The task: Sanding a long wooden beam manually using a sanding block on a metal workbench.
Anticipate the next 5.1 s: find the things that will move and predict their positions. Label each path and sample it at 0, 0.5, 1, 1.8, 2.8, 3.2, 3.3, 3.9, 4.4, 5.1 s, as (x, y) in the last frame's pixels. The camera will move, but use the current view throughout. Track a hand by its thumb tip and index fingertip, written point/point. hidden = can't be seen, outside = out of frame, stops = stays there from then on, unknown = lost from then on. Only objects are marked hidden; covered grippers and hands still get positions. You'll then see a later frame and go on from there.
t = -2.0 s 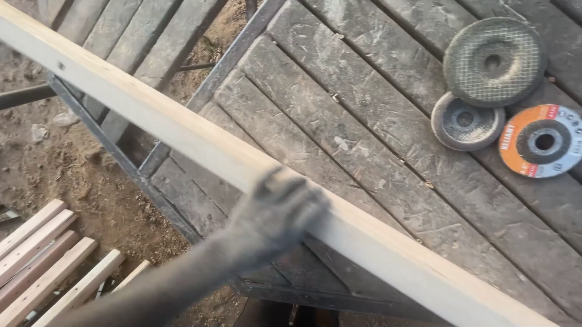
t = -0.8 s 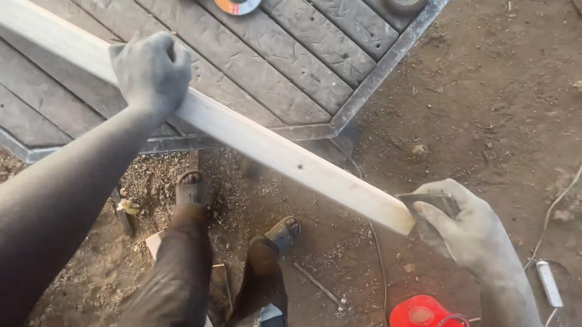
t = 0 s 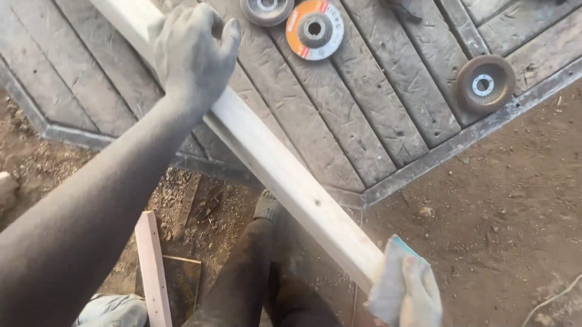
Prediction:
long pale wooden beam: (238, 125) (293, 205) (301, 207) (302, 212) (303, 211) (303, 211) (302, 212) (303, 214) (299, 215) (298, 211)
folded grey sandpaper block: (391, 277) (402, 310) outside (383, 294) (402, 297) (410, 315) (408, 312) (391, 312) (395, 321) (398, 326)
left hand: (235, 29)/(222, 47) (254, 139)/(198, 126) (253, 147)/(244, 146) (262, 149)/(210, 134) stops
right hand: (405, 269)/(401, 255) (419, 296)/(421, 294) (386, 324)/(391, 281) (401, 299)/(399, 281) (412, 314)/(420, 257) (394, 325)/(417, 278) (393, 319)/(417, 273) (376, 312)/(391, 272) (377, 316)/(393, 276) (383, 318)/(394, 286)

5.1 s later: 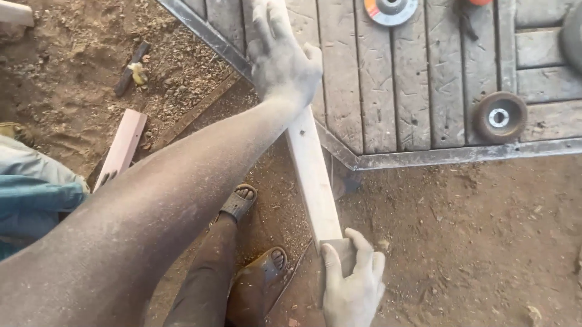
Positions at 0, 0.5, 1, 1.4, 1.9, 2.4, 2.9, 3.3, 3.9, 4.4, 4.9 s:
long pale wooden beam: (301, 127) (301, 127) (300, 132) (300, 128) (300, 129) (300, 128) (301, 129) (301, 134) (304, 131) outside (300, 131)
folded grey sandpaper block: (337, 257) (332, 229) (339, 262) (344, 276) (345, 256) (338, 267) (336, 239) (335, 236) (338, 192) (332, 176) (329, 199)
left hand: (306, 49)/(273, 7) (305, 50)/(275, 14) (305, 51)/(275, 10) (304, 49)/(277, 14) (301, 51)/(279, 29) (305, 48)/(279, 21) (306, 50)/(276, 18) (306, 50)/(276, 16) (310, 49)/(274, 10) stops
right hand: (328, 244)/(349, 227) (323, 224)/(345, 207) (333, 251)/(352, 237) (338, 262)/(355, 251) (338, 247)/(355, 240) (331, 254)/(348, 247) (325, 231)/(346, 219) (328, 225)/(344, 212) (327, 181)/(341, 177) (321, 163)/(337, 158) (321, 171)/(335, 164)

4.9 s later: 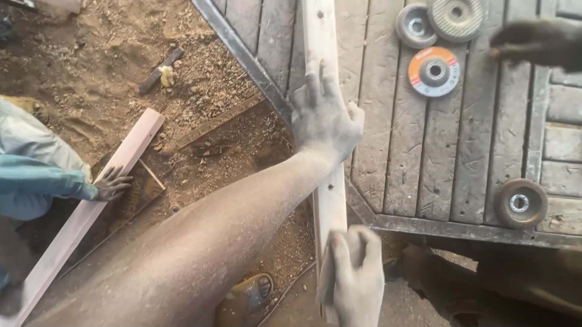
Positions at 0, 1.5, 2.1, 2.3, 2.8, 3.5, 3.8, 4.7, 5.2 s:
long pale wooden beam: (329, 177) (332, 174) (324, 46) (324, 42) (335, 173) (335, 152) (336, 142) (332, 152) (332, 153)
folded grey sandpaper block: (347, 253) (354, 213) (350, 203) (344, 226) (347, 229) (352, 238) (353, 242) (357, 246) (364, 211)
left hand: (352, 106)/(327, 60) (354, 100)/(328, 58) (353, 105)/(328, 54) (355, 104)/(330, 54) (354, 99)/(324, 51) (341, 65)/(316, 51) stops
right hand: (345, 224)/(357, 216) (345, 200)/(360, 196) (346, 187)/(365, 182) (337, 213)/(369, 200) (335, 216)/(373, 205) (343, 244)/(382, 222) (346, 250)/(379, 225) (344, 228)/(367, 223) (353, 199)/(373, 203)

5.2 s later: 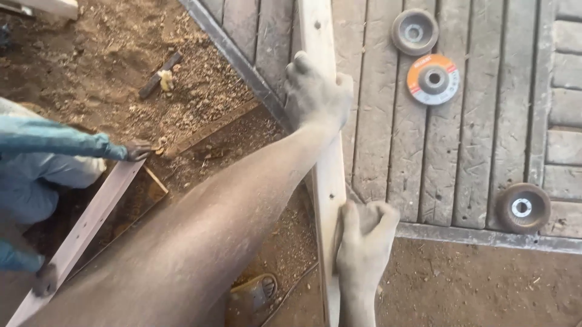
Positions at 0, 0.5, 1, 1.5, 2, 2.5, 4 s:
folded grey sandpaper block: (362, 223) (357, 255) (351, 252) (351, 245) (353, 223) (352, 232) (364, 245)
right hand: (351, 211)/(371, 213) (346, 237)/(368, 237) (337, 234)/(364, 225) (337, 227)/(360, 220) (339, 204)/(359, 202) (347, 225)/(359, 207) (349, 242)/(384, 240)

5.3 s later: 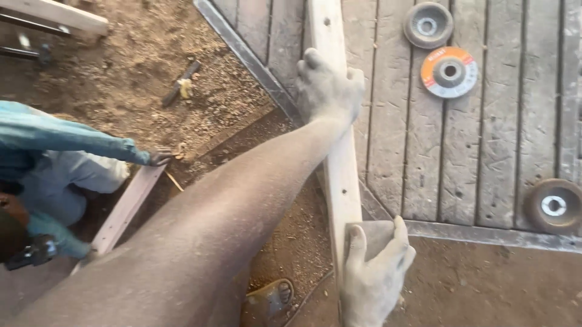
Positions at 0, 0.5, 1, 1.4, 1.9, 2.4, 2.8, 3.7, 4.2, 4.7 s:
long pale wooden beam: (341, 159) (340, 156) (343, 163) (341, 158) (329, 45) (329, 41) (342, 157) (333, 41) stops
folded grey sandpaper block: (371, 239) (358, 198) (359, 276) (346, 221) (340, 166) (339, 209) (357, 244) (353, 178) (353, 176) (358, 166)
right hand: (357, 231)/(402, 221) (346, 185)/(388, 177) (346, 264)/(390, 243) (326, 221)/(381, 198) (329, 160)/(377, 145) (314, 201)/(378, 174) (331, 237)/(396, 217) (332, 179)/(389, 157) (340, 177)/(388, 156) (348, 162)/(387, 148)

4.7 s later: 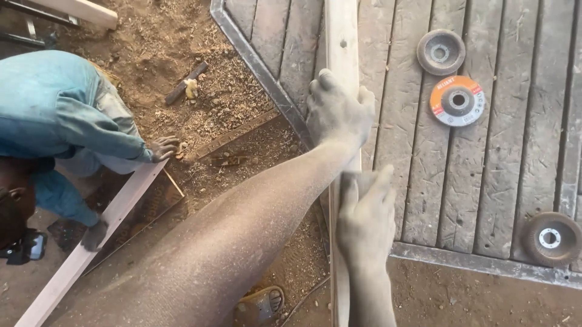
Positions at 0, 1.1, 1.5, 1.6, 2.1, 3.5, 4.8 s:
long pale wooden beam: (344, 64) (339, 55) (340, 65) (344, 63) (353, 76) (343, 47) (347, 50)
folded grey sandpaper block: (361, 187) (367, 156) (364, 165) (358, 170) (371, 210) (354, 95) (363, 158)
left hand: (362, 92)/(330, 79) (354, 80)/(323, 74) (344, 163)/(327, 174) (344, 175)/(330, 190) (354, 202)/(340, 217) (338, 94)/(323, 114) (344, 145)/(330, 160)
right hand: (352, 183)/(391, 171) (350, 147)/(385, 139) (349, 165)/(378, 156) (345, 173)/(375, 163) (357, 197)/(377, 200) (341, 102)/(366, 94) (362, 144)/(379, 143)

